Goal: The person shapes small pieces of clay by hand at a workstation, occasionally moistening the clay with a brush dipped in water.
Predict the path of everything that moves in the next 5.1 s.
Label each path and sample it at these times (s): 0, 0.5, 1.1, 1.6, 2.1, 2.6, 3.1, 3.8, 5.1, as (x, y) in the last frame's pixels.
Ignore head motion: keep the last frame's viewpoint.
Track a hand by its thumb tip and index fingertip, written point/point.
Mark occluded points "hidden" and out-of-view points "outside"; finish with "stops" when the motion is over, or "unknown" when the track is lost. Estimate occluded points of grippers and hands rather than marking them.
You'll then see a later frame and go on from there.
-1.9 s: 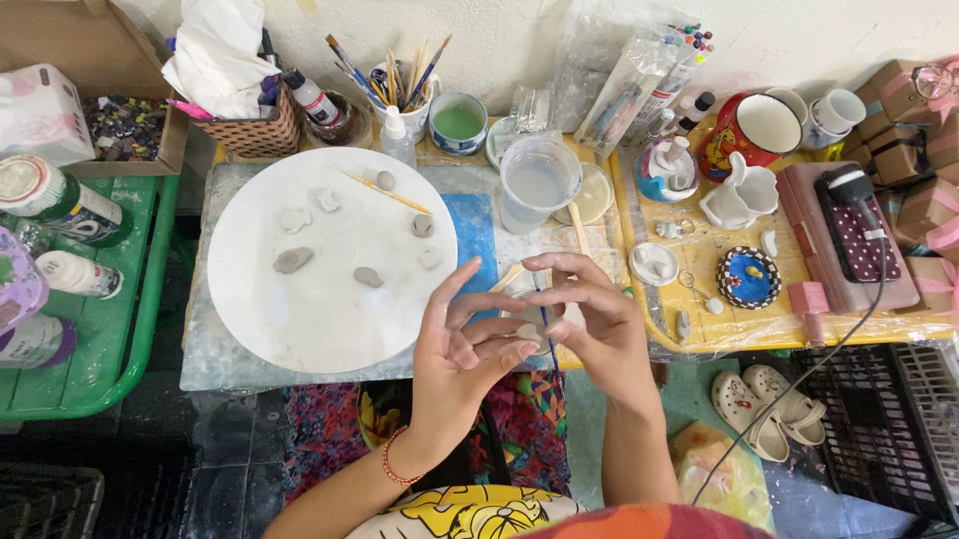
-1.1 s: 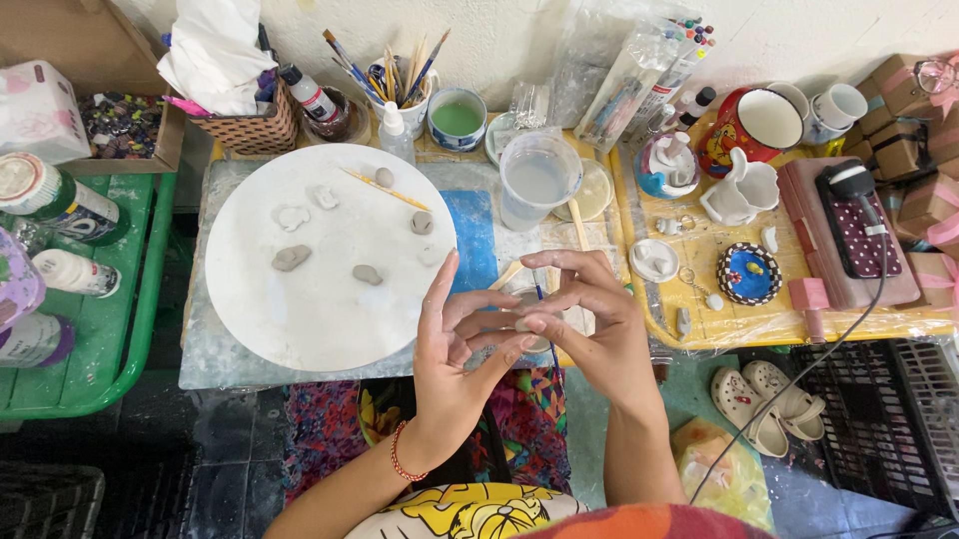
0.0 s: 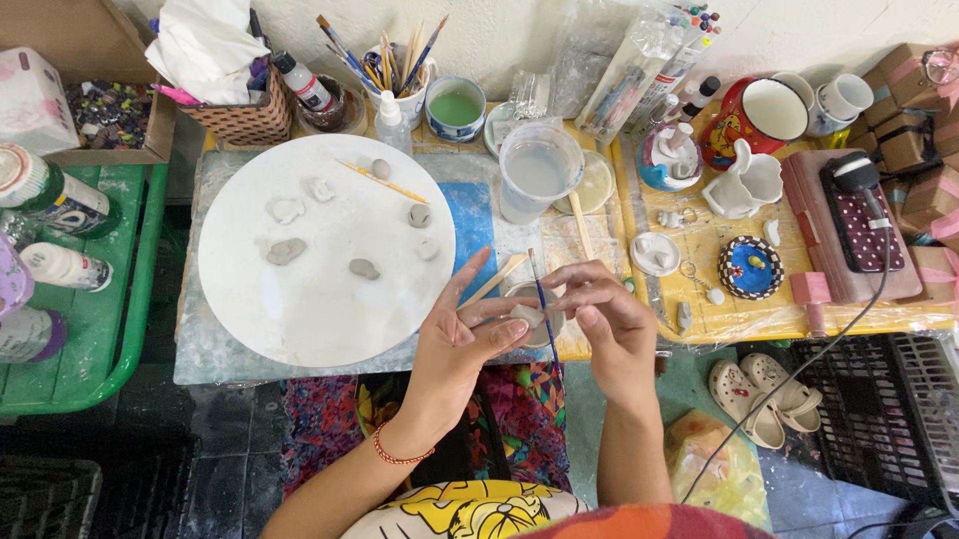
small gray clay piece: (526, 314) (531, 320) (525, 319) (527, 319) (537, 327) (518, 373) (507, 394) (497, 408) (514, 399)
left hand: (519, 327)/(486, 254) (522, 336)/(468, 251) (522, 332)/(467, 248) (520, 333)/(467, 249) (537, 357)/(498, 270) (524, 398)/(528, 355) (512, 413)/(519, 386) (498, 421)/(499, 401) (494, 422)/(503, 398)
right hand: (572, 306)/(558, 299) (539, 323)/(545, 311) (549, 311)/(542, 309) (553, 314)/(547, 307) (554, 323)/(551, 325) (530, 382)/(527, 373) (515, 405)/(515, 392) (508, 421)/(504, 407) (503, 426)/(513, 395)

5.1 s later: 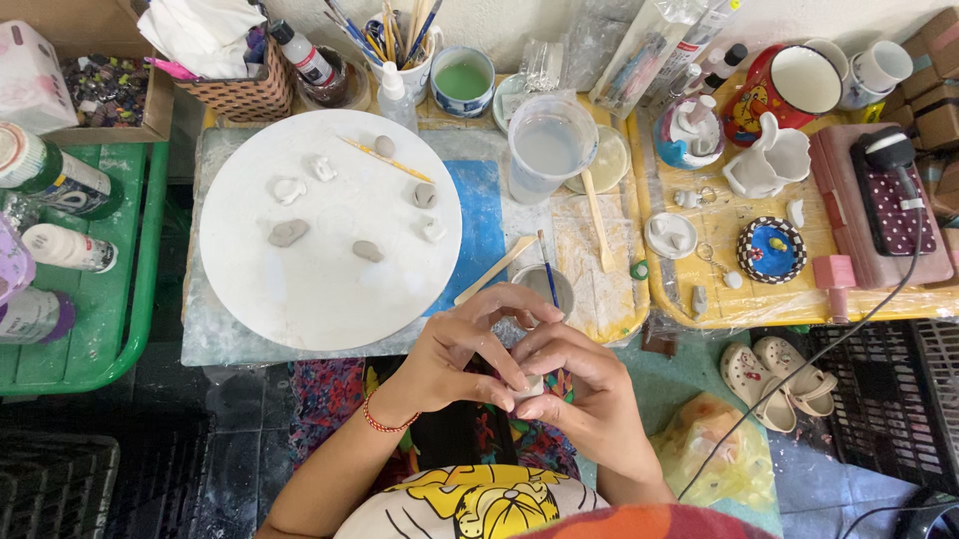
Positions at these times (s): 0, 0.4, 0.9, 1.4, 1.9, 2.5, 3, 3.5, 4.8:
small gray clay piece: (526, 386) (541, 367) (543, 341) (544, 340) (547, 343) stops
left hand: (505, 410)/(514, 386) (524, 401)/(544, 334) (522, 342)/(536, 346) (533, 351)/(542, 345) (536, 355)/(543, 347) (536, 354)/(540, 347) (535, 351)/(541, 341) (539, 350)/(544, 334) (534, 345)/(545, 332)
right hand: (514, 413)/(524, 381) (525, 390)/(534, 352) (557, 362)/(552, 328) (567, 359)/(565, 345) (579, 356)/(574, 345) (580, 352)/(571, 343) (578, 343)/(571, 342) (583, 334)/(569, 324) (577, 321)/(550, 302)

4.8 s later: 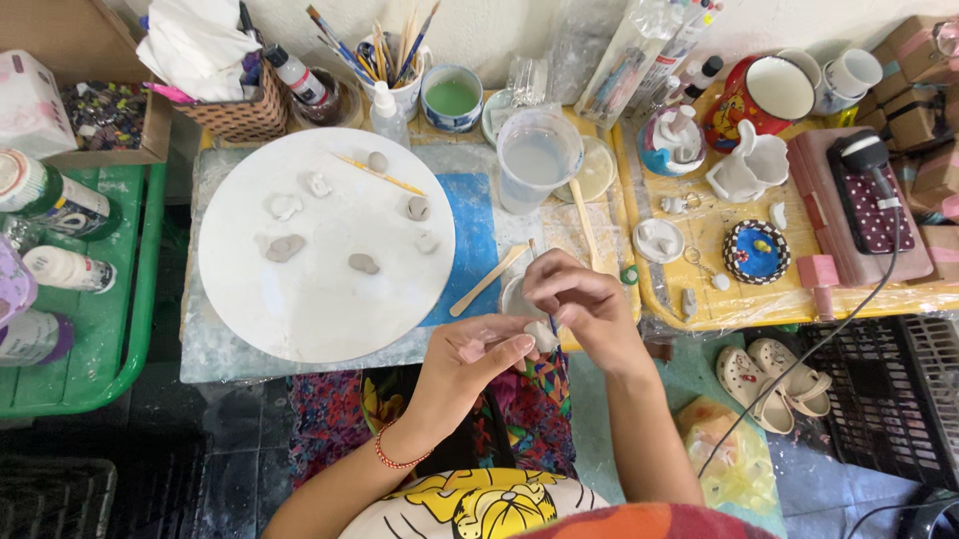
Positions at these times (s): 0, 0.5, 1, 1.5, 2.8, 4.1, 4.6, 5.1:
small gray clay piece: (541, 335) (531, 333) (522, 302) (540, 283) (508, 319) (472, 327) (478, 335) (509, 326)
left hand: (524, 342)/(535, 330) (514, 334)/(525, 327) (517, 307)/(533, 299) (509, 286)/(539, 253) (447, 250)/(514, 197) (376, 337)/(431, 220) (394, 338)/(451, 223) (484, 308)/(530, 327)
right hand: (564, 316)/(538, 299) (529, 328)/(528, 314) (589, 300)/(547, 267) (531, 295)/(542, 271) (499, 345)/(570, 196) (474, 348)/(496, 315) (478, 353)/(503, 321) (500, 335)/(531, 306)

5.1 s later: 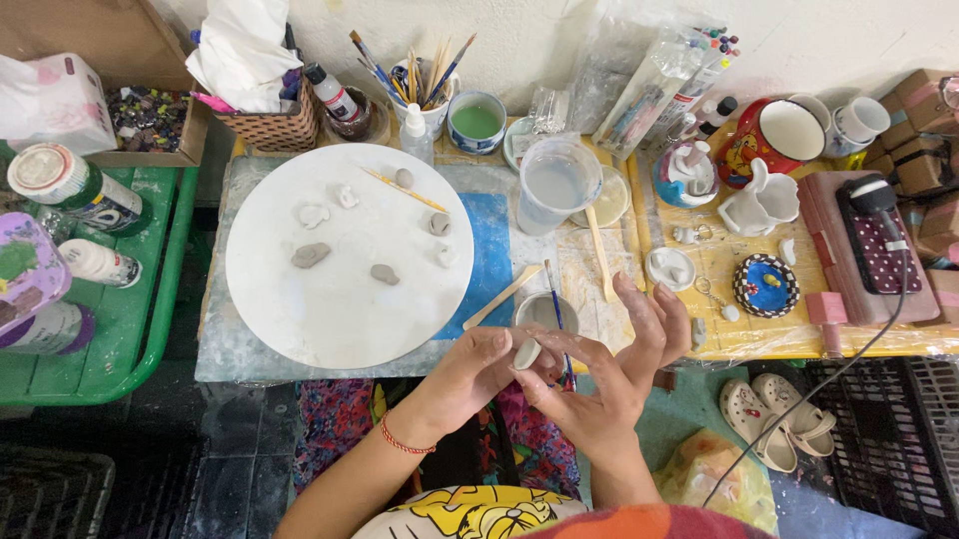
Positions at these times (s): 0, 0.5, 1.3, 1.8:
small gray clay piece: (526, 355) (528, 382) (523, 389) (534, 386)
left hand: (502, 335)/(545, 356) (511, 375)/(562, 380) (505, 378)/(567, 380) (512, 378)/(575, 373)
right hand: (517, 363)/(549, 337) (516, 392)/(548, 358) (512, 405)/(530, 361) (522, 397)/(534, 362)

